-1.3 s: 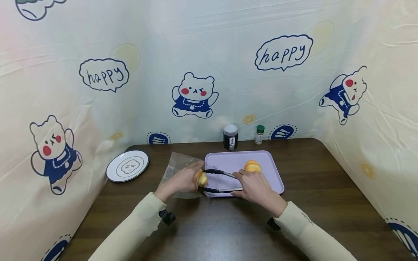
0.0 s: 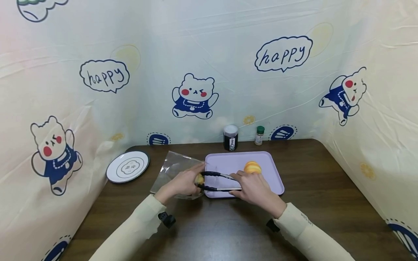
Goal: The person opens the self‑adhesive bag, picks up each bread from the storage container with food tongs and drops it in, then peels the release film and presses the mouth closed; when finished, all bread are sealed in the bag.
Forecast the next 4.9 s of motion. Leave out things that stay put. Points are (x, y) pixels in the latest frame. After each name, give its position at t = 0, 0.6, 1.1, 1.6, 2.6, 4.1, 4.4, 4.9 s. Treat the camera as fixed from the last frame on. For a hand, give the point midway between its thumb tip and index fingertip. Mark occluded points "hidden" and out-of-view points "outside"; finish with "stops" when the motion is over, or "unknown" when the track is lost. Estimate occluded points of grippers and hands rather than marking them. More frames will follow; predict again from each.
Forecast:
clear plastic self-adhesive bag: (179, 171) (179, 170) (183, 173) (184, 174) (184, 175) (184, 176) (186, 178) (186, 179)
black and steel food tongs: (223, 182) (223, 180) (222, 180) (223, 181) (222, 181) (223, 179) (231, 178) (259, 171)
right hand: (224, 185) (225, 185) (225, 183) (226, 184) (225, 183) (226, 182) (233, 182) (260, 176)

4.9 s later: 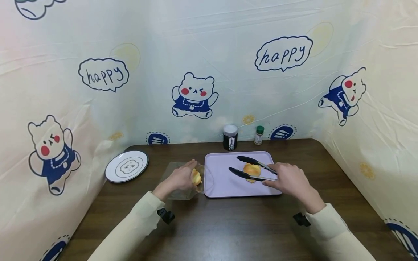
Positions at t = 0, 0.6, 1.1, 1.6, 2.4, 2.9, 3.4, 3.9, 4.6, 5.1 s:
clear plastic self-adhesive bag: (185, 178) (185, 178) (185, 178) (185, 179) (185, 179) (182, 176) (181, 176) (178, 175) stops
black and steel food tongs: (259, 171) (270, 173) (268, 174) (272, 179) (273, 178) (265, 176) (250, 179) (239, 184) (232, 185) (228, 186)
golden croissant bread: (252, 171) (251, 171) (249, 173) (249, 172) (250, 170) (239, 168) (220, 173) (208, 180) (204, 183) (202, 183)
right hand: (260, 175) (273, 180) (272, 180) (276, 185) (278, 185) (270, 180) (255, 182) (245, 186) (236, 187) (231, 187)

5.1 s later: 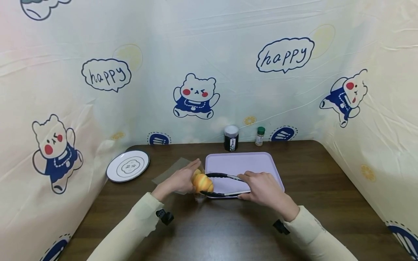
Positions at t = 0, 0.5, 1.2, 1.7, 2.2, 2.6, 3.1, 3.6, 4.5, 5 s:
black and steel food tongs: (229, 186) (225, 185) (224, 182) (229, 186) (227, 184) (227, 181) (223, 182) (222, 182) stops
golden croissant bread: (203, 183) (202, 182) (201, 179) (201, 180) (199, 178) (200, 175) (200, 177) (199, 177) stops
right hand: (232, 188) (228, 187) (228, 186) (232, 189) (231, 189) (230, 186) (228, 186) (226, 186) stops

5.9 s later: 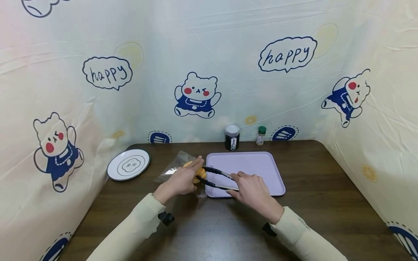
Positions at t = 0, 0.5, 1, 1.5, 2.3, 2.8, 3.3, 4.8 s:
clear plastic self-adhesive bag: (180, 169) (179, 169) (178, 169) (180, 169) (185, 172) (187, 172) (187, 173) (195, 161)
black and steel food tongs: (220, 180) (218, 180) (217, 179) (218, 178) (232, 178) (259, 161) (286, 155) (298, 169)
golden croissant bread: (187, 165) (186, 165) (185, 164) (185, 163) hidden hidden hidden (189, 157)
golden croissant bread: (201, 174) (199, 176) (198, 175) (198, 173) (197, 174) (196, 173) (196, 173) (200, 161)
left hand: (194, 174) (196, 174) (194, 172) (195, 172) (192, 171) (192, 170) (192, 170) (187, 151)
right hand: (223, 185) (221, 184) (220, 184) (220, 182) (236, 181) (262, 166) (288, 164) (299, 180)

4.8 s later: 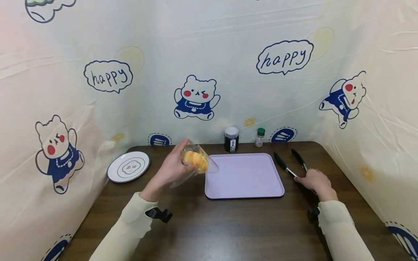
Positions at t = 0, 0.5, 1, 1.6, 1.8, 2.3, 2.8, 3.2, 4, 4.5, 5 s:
clear plastic self-adhesive bag: (195, 162) (199, 162) (203, 162) (207, 165) (207, 165) (209, 167) (215, 172) (227, 179) (227, 172) stops
golden croissant bread: (188, 158) (194, 157) (198, 159) hidden hidden hidden (210, 176) (218, 179) (219, 174) stops
golden croissant bread: (200, 162) (205, 161) (208, 162) (210, 162) (211, 162) (211, 163) (217, 167) (228, 177) (228, 172) stops
left hand: (186, 152) (191, 151) (195, 153) (200, 155) (202, 155) (203, 156) (201, 155) (194, 154) (204, 161) stops
right hand: (297, 181) (271, 162) (225, 182) (206, 177) (205, 176) (207, 175) (218, 164) (223, 160) (229, 155) stops

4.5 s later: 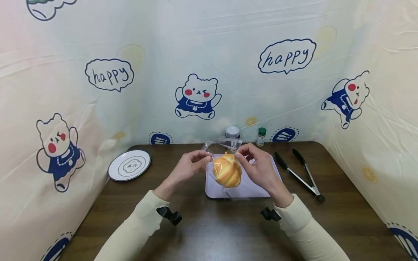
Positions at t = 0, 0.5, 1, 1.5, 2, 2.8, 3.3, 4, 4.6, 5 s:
clear plastic self-adhesive bag: (227, 170) (229, 170) (227, 166) (225, 166) (218, 169) (212, 180) (212, 182) (213, 182) (213, 180) (216, 175)
golden croissant bread: (220, 173) (222, 171) (222, 169) (218, 168) (206, 171) (206, 178) (207, 180) (207, 179) (207, 178) (207, 173)
golden croissant bread: (229, 170) (230, 169) (229, 168) (226, 167) (220, 171) (223, 180) (223, 183) (222, 182) (221, 183) (220, 180)
left hand: (206, 158) (206, 160) (202, 158) (201, 152) (204, 149) (210, 155) (212, 158) (212, 159) (211, 158) (205, 156)
right hand: (230, 155) (232, 154) (237, 152) (240, 154) (238, 157) (213, 154) (212, 156) (213, 155) (218, 151) (233, 141)

